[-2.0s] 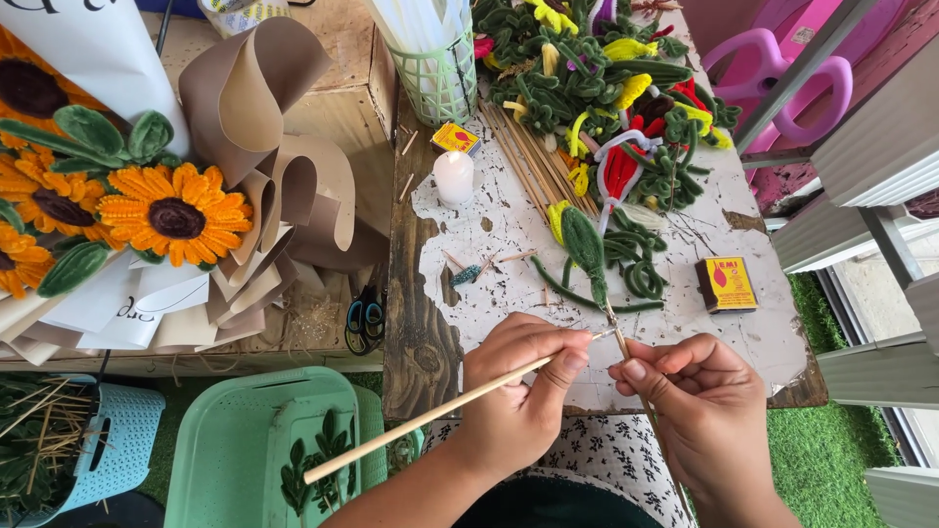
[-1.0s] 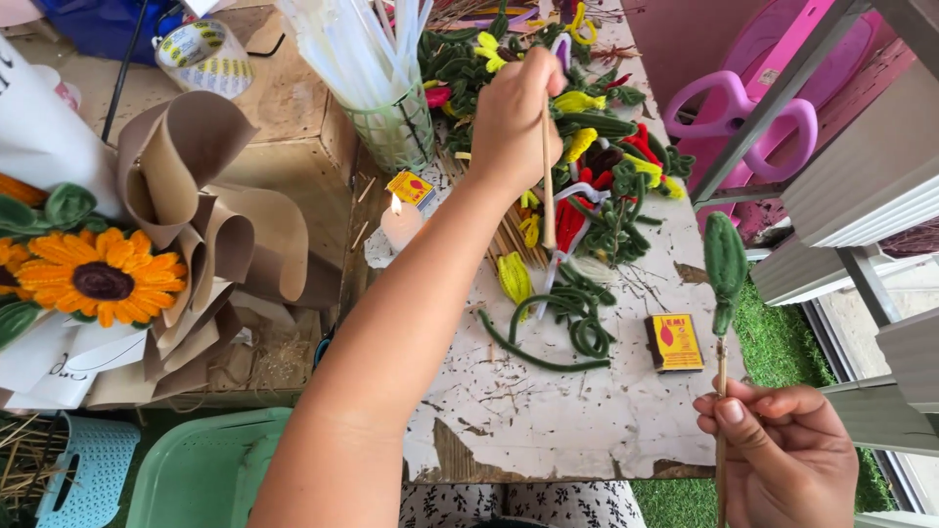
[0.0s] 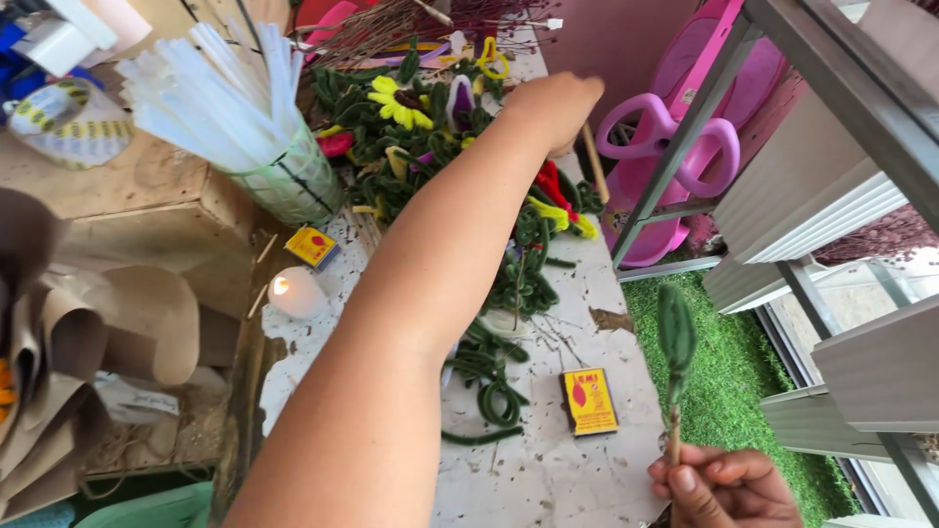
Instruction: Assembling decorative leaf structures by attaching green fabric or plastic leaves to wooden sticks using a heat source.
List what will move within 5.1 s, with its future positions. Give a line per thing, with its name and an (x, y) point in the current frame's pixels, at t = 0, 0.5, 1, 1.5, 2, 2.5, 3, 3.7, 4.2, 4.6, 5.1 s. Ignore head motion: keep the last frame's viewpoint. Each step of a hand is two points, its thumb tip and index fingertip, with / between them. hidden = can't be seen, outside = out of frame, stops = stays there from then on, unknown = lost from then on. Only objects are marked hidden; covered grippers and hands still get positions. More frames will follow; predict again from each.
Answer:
wooden glue applicator stick: (593, 154) (516, 15) outside outside outside outside outside (378, 419) (355, 345) (362, 399) (588, 227)
wooden stem with green leaf tip: (673, 425) (670, 405) (537, 437) (477, 482) (468, 481) (486, 487) (479, 489) (475, 489) (481, 500) (496, 490) (703, 523)
green pipe-cleaner leaf: hidden (563, 68) (393, 472) (403, 492) (415, 491) (419, 496) (416, 485) (436, 438) (447, 458) (448, 463) (709, 459)
left hand: (554, 120)/(578, 111) (538, 58)/(534, 44) (390, 464)/(338, 443) (383, 481)/(372, 492) (385, 475)/(390, 471) (398, 483)/(387, 482) (397, 483)/(385, 463) (393, 423)/(405, 397) (445, 435)/(406, 401) (448, 428)/(412, 404) (606, 164)/(588, 196)
right hand: (677, 472)/(707, 479) (679, 463)/(703, 459) (545, 482)/(563, 454) (480, 508)/(478, 474) (466, 489)/(482, 483) (489, 497)/(499, 491) (485, 497)/(491, 493) (467, 499)/(483, 492) (474, 503)/(498, 520) (491, 500)/(512, 509) outside

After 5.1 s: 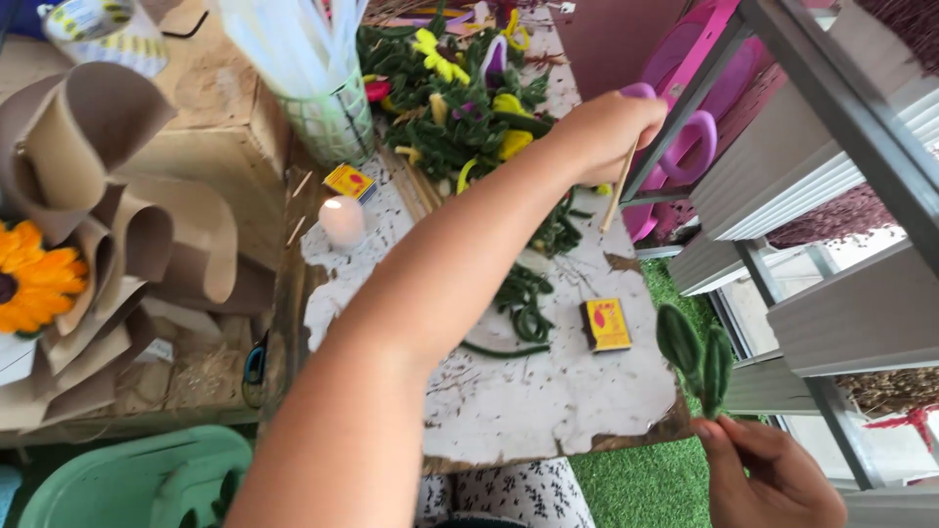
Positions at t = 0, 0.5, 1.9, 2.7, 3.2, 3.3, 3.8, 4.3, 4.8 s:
wooden glue applicator stick: (624, 176) (580, 196) (495, 184) (77, 316) (156, 271) (161, 272) (159, 273) (93, 334) outside
wooden stem with green leaf tip: (710, 417) (726, 409) (711, 415) (542, 393) (518, 379) (517, 378) (519, 378) (522, 378) (494, 411)
green pipe-cleaner leaf: (716, 367) (737, 362) (725, 368) (543, 335) (519, 320) (518, 320) (520, 321) (520, 317) (492, 337)
green pipe-cleaner leaf: hidden hidden (611, 169) (416, 389) stops
left hand: (645, 121)/(629, 146) (562, 171)/(580, 181) (572, 178)/(578, 160) (109, 260)/(260, 240) (213, 198)/(271, 223) (215, 199)/(275, 227) (209, 202)/(273, 228) (238, 253)/(277, 276) (405, 465)/(416, 451)
right hand: (701, 422)/(719, 426) (716, 411)/(736, 418) (709, 413)/(723, 421) (553, 422)/(548, 392) (524, 402)/(522, 372) (523, 403)/(522, 374) (525, 403)/(525, 374) (524, 402)/(529, 372) (494, 440)/(500, 405)

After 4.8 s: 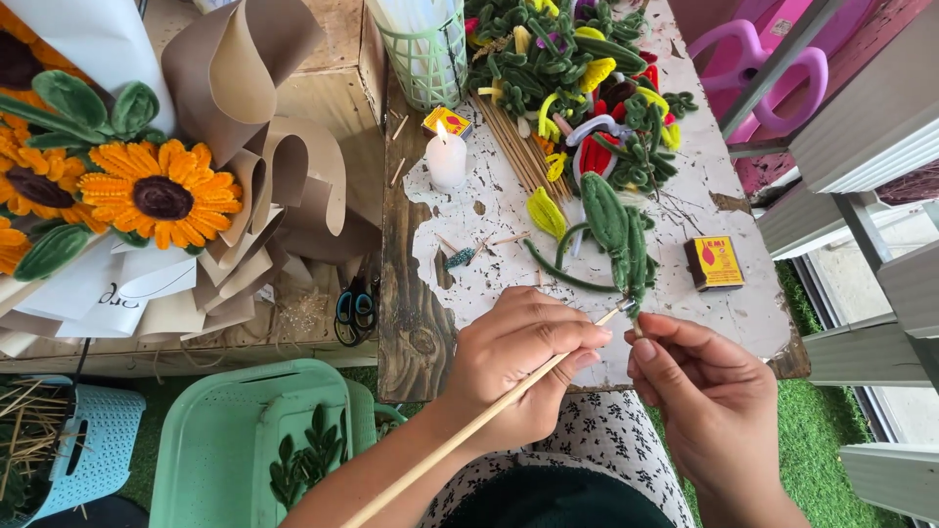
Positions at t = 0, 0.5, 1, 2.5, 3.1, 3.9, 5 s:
wooden glue applicator stick: (481, 419) (446, 423) (532, 365) (596, 349) (580, 344) (535, 365) (350, 216)
wooden stem with green leaf tip: (637, 326) (666, 330) (670, 318) (640, 309) (636, 301) (631, 309) (687, 306)
green pipe-cleaner leaf: (635, 255) (655, 254) (678, 246) (631, 250) (626, 249) (616, 262) (701, 239)
green pipe-cleaner leaf: (543, 311) (543, 311) (555, 319) (605, 281) (592, 284) (580, 293) (644, 254)
left hand: (592, 346)/(603, 334) (573, 353)/(580, 353) (499, 315)/(529, 319) (580, 273)/(584, 304) (572, 270)/(563, 293) (533, 280)/(505, 296) (400, 164)/(418, 145)
right hand: (638, 351)/(641, 321) (664, 360)/(673, 332) (668, 336)/(680, 306) (623, 309)/(653, 302) (626, 305)/(648, 304) (623, 315)/(640, 304) (695, 334)/(688, 297)

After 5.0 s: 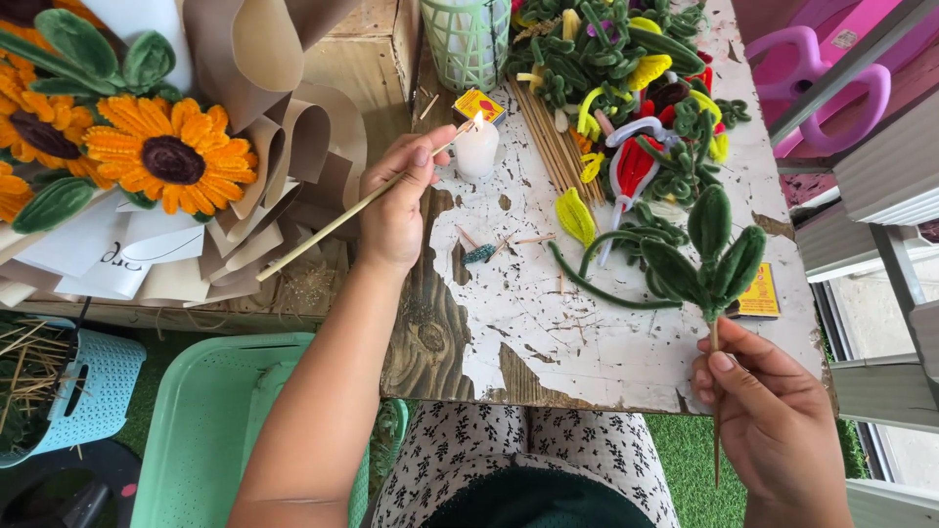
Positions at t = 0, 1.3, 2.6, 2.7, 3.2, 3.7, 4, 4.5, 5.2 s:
wooden glue applicator stick: (367, 201) (372, 202) (497, 460) (487, 438) (476, 403) (547, 356) (589, 202) (602, 145) (634, 148)
wooden stem with green leaf tip: (714, 334) (729, 335) (667, 363) (664, 364) (659, 365) (709, 354) (861, 331) (872, 348) (844, 362)
green pipe-cleaner leaf: (739, 265) (762, 266) (694, 270) (691, 269) (685, 269) (740, 257) outside outside (932, 274)
green pipe-cleaner leaf: (673, 273) (708, 269) (618, 281) (614, 282) (609, 282) (658, 269) (848, 233) (855, 257) (820, 267)
left hand: (426, 151)/(447, 131) (428, 155)/(453, 134) (640, 420)/(660, 395) (636, 410)/(651, 386) (632, 386)/(642, 378) (651, 358)/(652, 358) (596, 129)/(623, 117) (573, 86)/(595, 65) (626, 77)/(636, 67)
right hand: (719, 366)/(716, 325) (729, 358)/(729, 333) (670, 406)/(670, 376) (666, 406)/(667, 376) (661, 406)/(665, 382) (712, 399)/(734, 377) (837, 377)/(865, 369) (855, 391)/(880, 384) (834, 407)/(862, 398)

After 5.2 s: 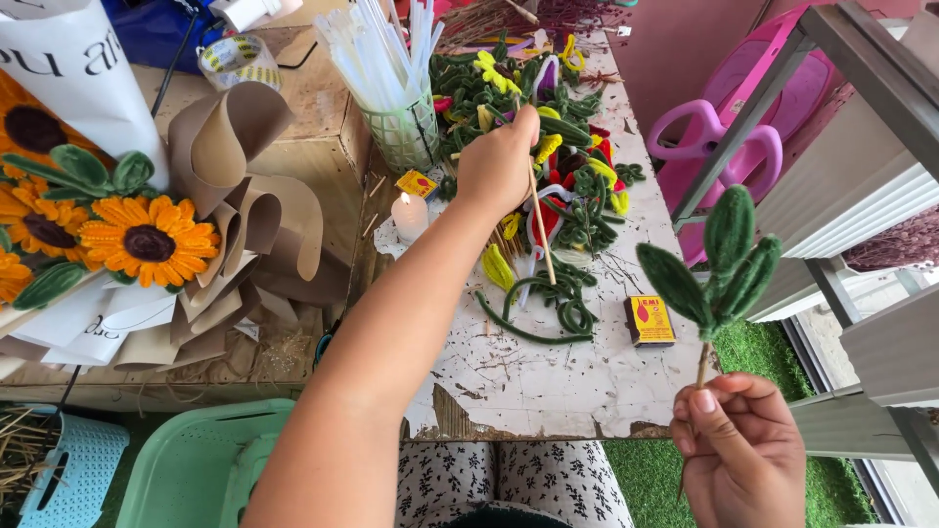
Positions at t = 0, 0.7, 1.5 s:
wooden glue applicator stick: (537, 202) (551, 174) (451, 321)
wooden stem with green leaf tip: (703, 361) (677, 359) (622, 360)
green pipe-cleaner leaf: (748, 280) (713, 278) hidden
green pipe-cleaner leaf: (672, 283) (642, 284) hidden
green pipe-cleaner leaf: (565, 131) (562, 130) (600, 317)
left hand: (522, 149)/(525, 141) (516, 117)/(522, 119) (555, 274)/(543, 259)
right hand: (701, 401)/(719, 390) (677, 400)/(693, 387) (614, 346)/(615, 329)

